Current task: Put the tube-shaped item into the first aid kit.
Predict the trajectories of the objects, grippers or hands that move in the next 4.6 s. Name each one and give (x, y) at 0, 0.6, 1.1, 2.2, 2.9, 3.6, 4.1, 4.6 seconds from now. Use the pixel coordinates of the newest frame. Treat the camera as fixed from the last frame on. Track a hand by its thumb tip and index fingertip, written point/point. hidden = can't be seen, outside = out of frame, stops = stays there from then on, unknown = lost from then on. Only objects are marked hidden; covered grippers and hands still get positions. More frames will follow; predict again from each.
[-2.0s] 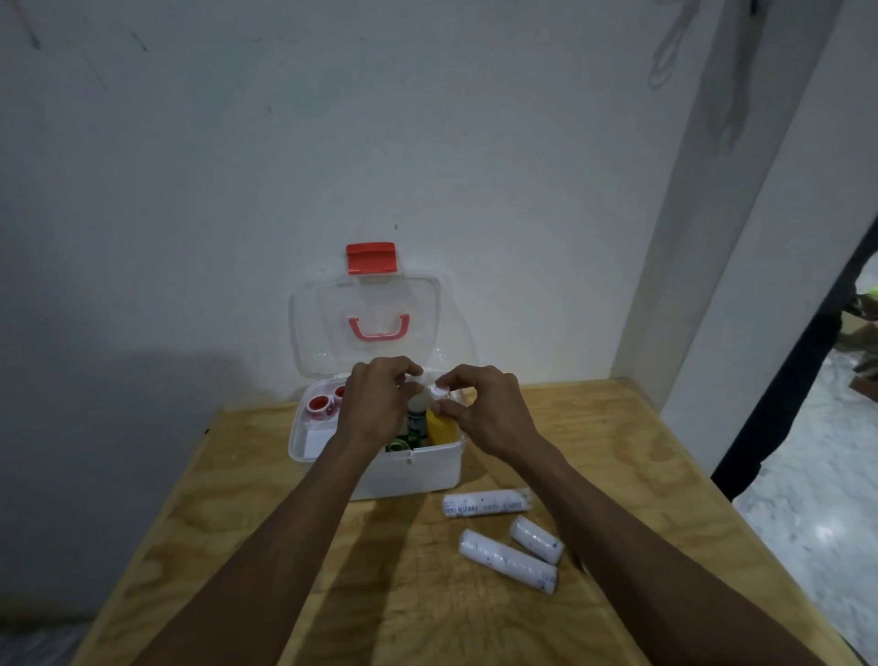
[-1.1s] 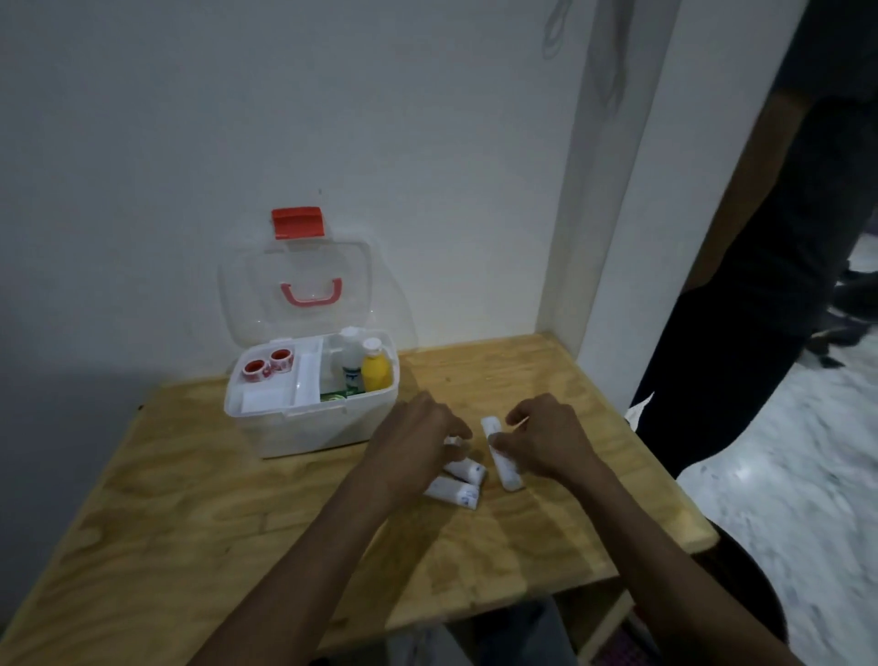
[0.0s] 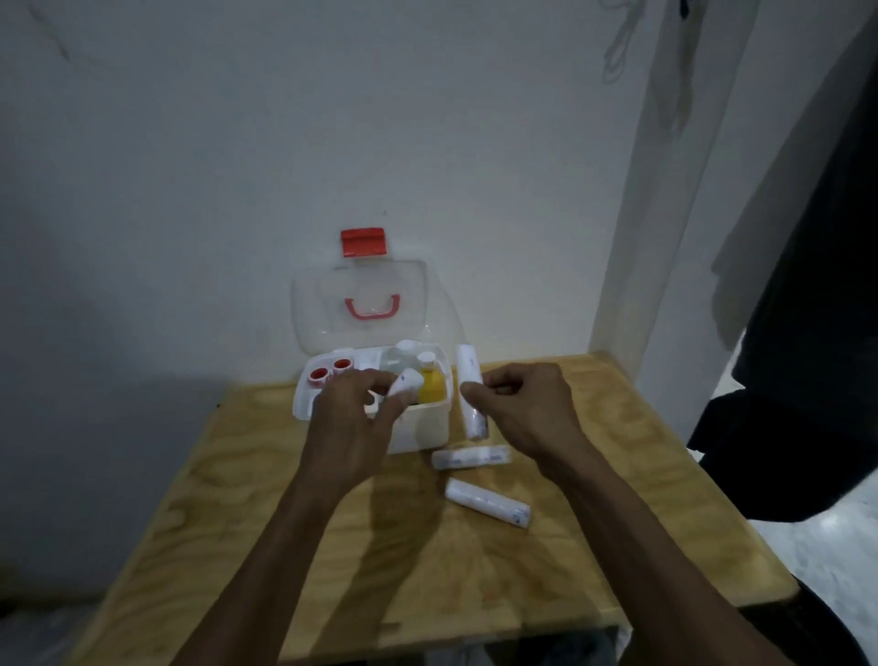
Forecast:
short white gauze roll: (403, 387) hidden hidden (324, 401) stops
long white wrapped tube: (472, 391) (352, 370) (357, 384) (363, 376) stops
white bandage roll with printed label: (471, 456) (471, 456) (471, 456) (471, 456) (475, 456) (491, 431) (489, 441) (472, 376)
white wrapped bandage roll: (487, 503) (487, 503) (487, 503) (487, 503) (485, 500) (451, 469) (444, 466) (409, 401)
left hand: (411, 386)/(406, 390) (329, 373)/(308, 394) (336, 383)/(320, 384) (427, 414)/(422, 397) (464, 498)/(474, 476) (447, 457)/(444, 428) (450, 450)/(446, 431) (410, 385)/(403, 367)
right hand: (467, 386)/(474, 393) (340, 362)/(370, 355) (352, 378)/(370, 369) (468, 397)/(479, 388) (496, 471)/(495, 443) (498, 417)/(498, 399) (489, 422)/(492, 411) (478, 356)/(482, 344)

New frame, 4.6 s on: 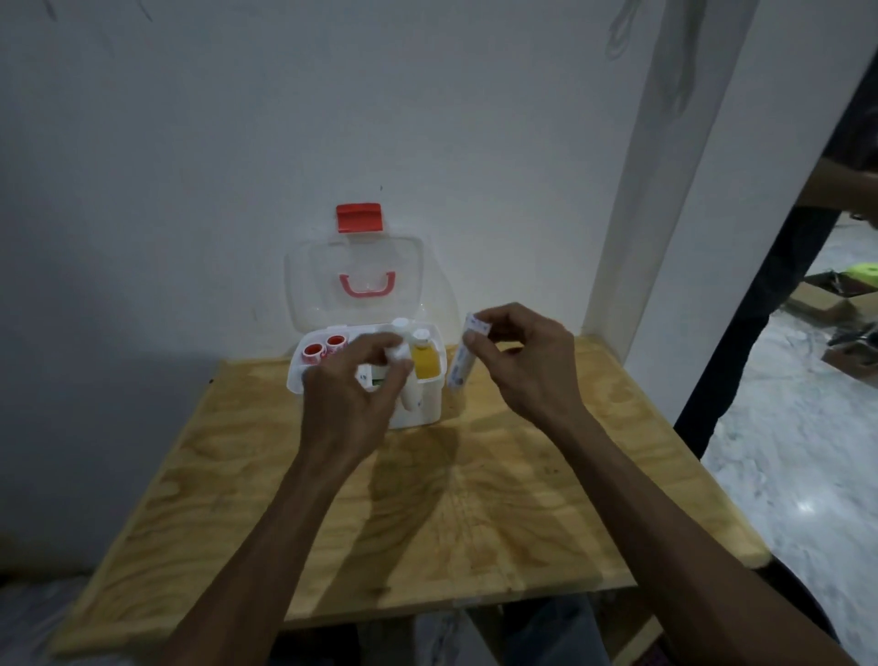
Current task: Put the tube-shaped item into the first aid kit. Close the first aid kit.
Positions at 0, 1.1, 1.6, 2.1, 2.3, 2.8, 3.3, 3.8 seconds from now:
white bandage roll with printed label: (466, 352) (429, 365) stops
left hand: (405, 359)/(398, 340) (414, 359)/(409, 348) (410, 358)/(407, 344) (410, 358)/(403, 341) (402, 345)/(395, 327) (319, 247)/(299, 227) (332, 220)/(332, 222) (333, 286)/(331, 281)
right hand: (472, 332)/(477, 320) (426, 356)/(428, 353) (430, 353)/(432, 341) (434, 350)/(435, 333) (432, 334)/(432, 319) (396, 225)/(408, 210) (382, 204)/(380, 225) (382, 270)/(381, 288)

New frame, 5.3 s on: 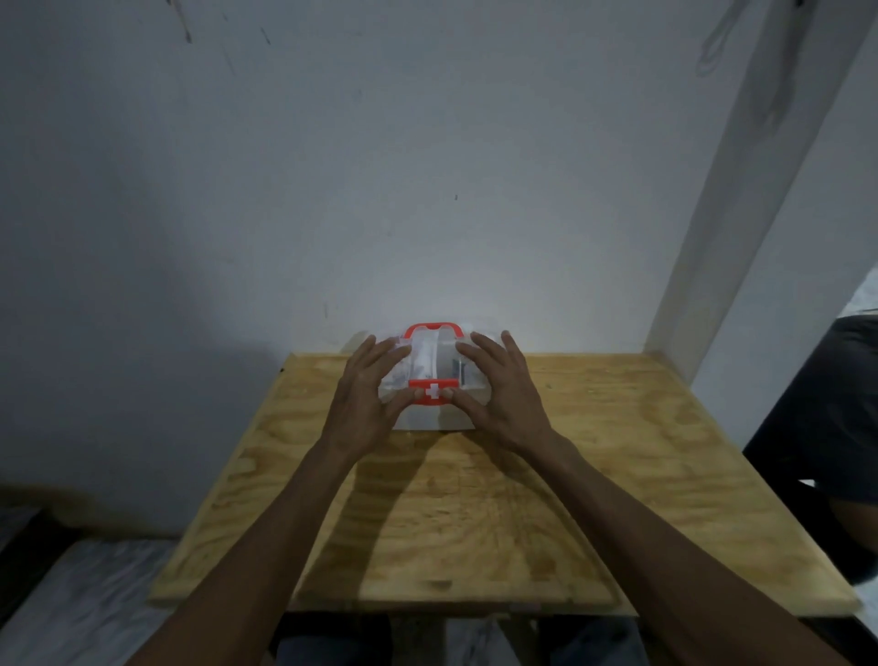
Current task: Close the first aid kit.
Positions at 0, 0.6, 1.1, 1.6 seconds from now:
white first aid kit with clear lid and red latch: (434, 376) (433, 371) (435, 348) (435, 347)
left hand: (423, 385)/(407, 346) (427, 380)/(399, 336) (426, 348)/(404, 315) (427, 346)/(406, 317)
right hand: (440, 384)/(459, 341) (439, 379)/(468, 330) (439, 351)/(469, 308) (439, 352)/(466, 309)

